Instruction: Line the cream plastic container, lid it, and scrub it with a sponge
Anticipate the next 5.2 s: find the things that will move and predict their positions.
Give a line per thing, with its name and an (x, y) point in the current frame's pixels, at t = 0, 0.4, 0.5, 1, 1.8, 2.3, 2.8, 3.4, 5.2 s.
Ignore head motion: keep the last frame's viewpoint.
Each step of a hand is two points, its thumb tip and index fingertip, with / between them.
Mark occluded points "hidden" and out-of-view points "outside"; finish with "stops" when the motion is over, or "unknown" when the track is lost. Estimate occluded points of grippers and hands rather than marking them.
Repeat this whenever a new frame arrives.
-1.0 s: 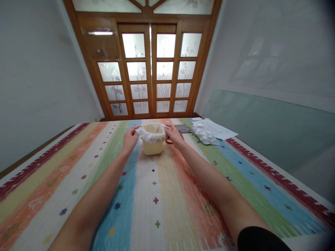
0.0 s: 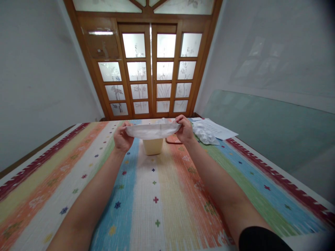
white plastic liner bag: (153, 130) (155, 134) (155, 134) (152, 135) (150, 142) (136, 126) (146, 149) (163, 146) (157, 143)
left hand: (126, 124)/(127, 129) (139, 127)/(138, 127) (141, 130)/(140, 125) (132, 121)/(134, 128) (153, 144)/(155, 126) (128, 118)/(138, 117) (133, 122)/(137, 144) (168, 152)/(161, 129) (155, 150)/(155, 136)
right hand: (178, 121)/(177, 121) (172, 121)/(171, 121) (167, 125)/(166, 120) (168, 145)/(162, 123) (161, 132)/(156, 131) (156, 136)/(157, 119) (163, 130)/(162, 131) (165, 132)/(161, 128) (167, 129)/(166, 130)

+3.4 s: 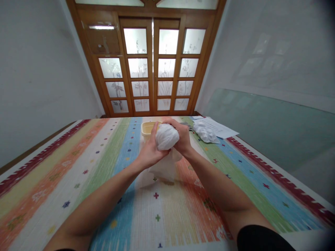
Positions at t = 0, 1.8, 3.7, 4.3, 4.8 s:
white plastic liner bag: (164, 143) (158, 140) (168, 147) (162, 135) (165, 135)
left hand: (170, 149)/(163, 126) (157, 147)/(157, 133) (174, 156)/(172, 149) (163, 149)/(165, 149) (170, 154)/(170, 155)

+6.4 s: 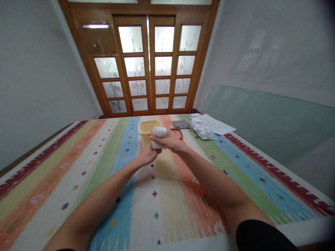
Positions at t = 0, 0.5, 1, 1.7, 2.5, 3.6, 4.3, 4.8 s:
white plastic liner bag: (158, 137) (164, 137) (161, 140) (158, 156) (144, 114) (111, 134) hidden hidden
gray scrubbing cloth: (181, 124) (181, 124) (181, 124) (181, 124) (181, 124) hidden (103, 131) (113, 136)
right hand: (148, 140)/(154, 138) (158, 124)/(163, 135) (161, 125)/(161, 132) (157, 127)/(162, 141) (187, 107)/(185, 115) unknown

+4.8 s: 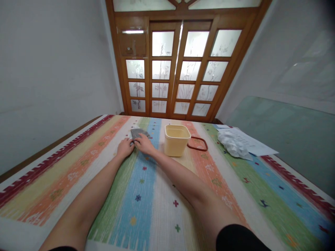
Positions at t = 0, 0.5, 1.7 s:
red-brown plastic rim lid: (197, 144) (198, 143) (138, 127)
left hand: (134, 144)/(134, 142) (134, 141)/(135, 139) (137, 131)/(139, 132)
right hand: (135, 142)/(134, 141) (187, 152)/(185, 154) (175, 172)/(172, 166)

